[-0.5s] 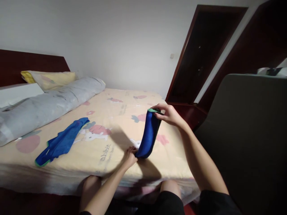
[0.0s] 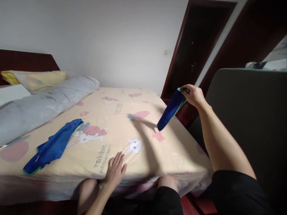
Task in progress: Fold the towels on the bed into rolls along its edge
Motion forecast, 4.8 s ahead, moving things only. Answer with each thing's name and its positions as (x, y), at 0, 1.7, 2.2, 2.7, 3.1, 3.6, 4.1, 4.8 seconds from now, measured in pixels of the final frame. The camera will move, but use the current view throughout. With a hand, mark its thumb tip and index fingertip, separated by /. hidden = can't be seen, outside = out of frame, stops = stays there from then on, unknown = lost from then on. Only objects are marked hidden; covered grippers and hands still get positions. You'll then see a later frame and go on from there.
dark blue towel with green trim: (172, 109) (188, 147) stops
plain lighter blue towel: (57, 143) (57, 143) (64, 138) (62, 135) (74, 136) (71, 132) (104, 142) (127, 154)
left hand: (124, 165)/(124, 155) (56, 152)/(54, 152) (74, 149)/(70, 152) (55, 136)/(55, 134) (90, 150)/(86, 150) (63, 127)/(62, 133) (141, 142)/(140, 145) (100, 140)/(100, 135)

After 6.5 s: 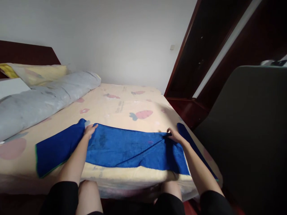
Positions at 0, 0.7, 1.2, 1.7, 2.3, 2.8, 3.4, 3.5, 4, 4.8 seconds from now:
left hand: (98, 124)/(98, 125) (96, 122)/(94, 122) (95, 145)/(93, 140) (80, 155)/(78, 153) (100, 151)/(99, 144) (101, 147)/(99, 141) (99, 149)/(96, 142) (96, 153)/(93, 145) (104, 147)/(102, 140) (136, 128)/(135, 128)
right hand: (169, 137)/(167, 134) (172, 129)/(172, 126) (172, 152)/(175, 147) (188, 161)/(189, 163) (170, 153)/(174, 145) (164, 144)/(166, 138) (167, 136)/(170, 132) (166, 141)/(169, 136) (159, 163)/(157, 158) (133, 179)/(137, 169)

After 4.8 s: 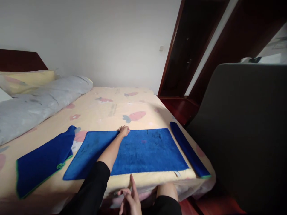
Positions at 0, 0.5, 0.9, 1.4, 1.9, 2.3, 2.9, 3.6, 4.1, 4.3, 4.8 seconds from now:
plain lighter blue towel: (129, 152) (129, 150) (124, 144) (117, 131) (119, 136) (118, 136) (119, 130) (123, 141) (124, 153) stops
left hand: (129, 131)/(129, 131) (131, 127)/(129, 129) (116, 114)/(114, 114) (88, 108)/(89, 105) (84, 113)/(84, 109) (83, 113)/(83, 113) (93, 103)/(89, 105) (99, 156)/(100, 157) (97, 177)/(99, 178) (113, 162)/(117, 154) (109, 165)/(106, 154)
right hand: (126, 188)/(131, 175) (130, 166)/(128, 175) (146, 149)/(148, 158) (154, 109)/(154, 111) (152, 113)/(155, 111) (151, 114)/(158, 107) (142, 103)/(146, 104) (147, 153)/(147, 153) (149, 174)/(147, 170) (134, 159)/(132, 151) (140, 163)/(145, 151)

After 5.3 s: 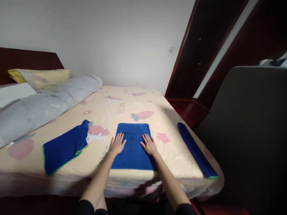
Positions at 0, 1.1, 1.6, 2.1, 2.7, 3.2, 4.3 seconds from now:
left hand: (125, 140)/(123, 134) (127, 135)/(127, 129) (120, 160)/(120, 150) (108, 169)/(116, 163) (108, 165)/(113, 163) unknown
right hand: (140, 143)/(142, 136) (138, 134)/(142, 128) (144, 161)/(146, 150) (156, 168)/(152, 163) (156, 165)/(154, 163) (155, 151)/(154, 152) (153, 156)/(150, 153)

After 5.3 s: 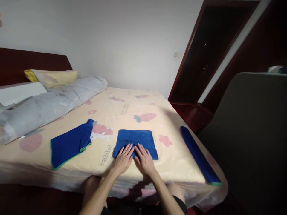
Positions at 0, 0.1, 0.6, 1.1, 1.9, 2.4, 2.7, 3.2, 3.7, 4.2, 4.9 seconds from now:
left hand: (128, 157)/(132, 147) (130, 160)/(133, 149) (113, 156)/(121, 150) (114, 148)/(117, 145) (124, 157)/(128, 147) (116, 153)/(122, 147) (116, 147)/(118, 144) (123, 147)/(126, 139) (120, 152)/(125, 143) (118, 146)/(121, 141) (115, 149)/(121, 143)
right hand: (140, 156)/(139, 147) (138, 160)/(137, 150) (157, 158)/(152, 153) (156, 149)/(153, 146) (145, 157)/(142, 148) (156, 154)/(151, 148) (154, 147)/(153, 146) (147, 145)/(145, 140) (149, 152)/(145, 144) (152, 145)/(149, 142) (152, 151)/(149, 143)

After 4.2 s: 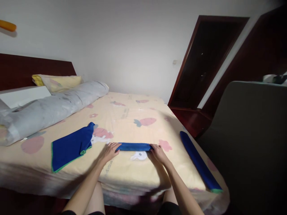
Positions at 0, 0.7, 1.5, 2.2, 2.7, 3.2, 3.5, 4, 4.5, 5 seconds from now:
plain lighter blue towel: (134, 147) (134, 147) (135, 148) (180, 141) (186, 135) (188, 141) (193, 129) (185, 153) stops
dark blue towel with green trim: (73, 146) (73, 146) (73, 146) (73, 146) (73, 146) (73, 146) (73, 146) (73, 146) (73, 146) (78, 144)
left hand: (118, 150)/(122, 145) (115, 153)/(121, 146) (113, 155)/(114, 146) (112, 156)/(112, 148) (111, 156)/(112, 149) (111, 156)/(112, 149) (111, 156)/(112, 149) (111, 155)/(112, 150) (86, 150)/(83, 144) (95, 137)/(95, 137)
right hand: (152, 149)/(149, 146) (152, 155)/(148, 147) (147, 149)/(149, 147) (186, 142)/(189, 143) (194, 136)/(194, 130) (195, 129)/(192, 123) (202, 130)/(208, 131) (194, 167)/(199, 169) (187, 175)/(189, 171) (181, 172)/(182, 170)

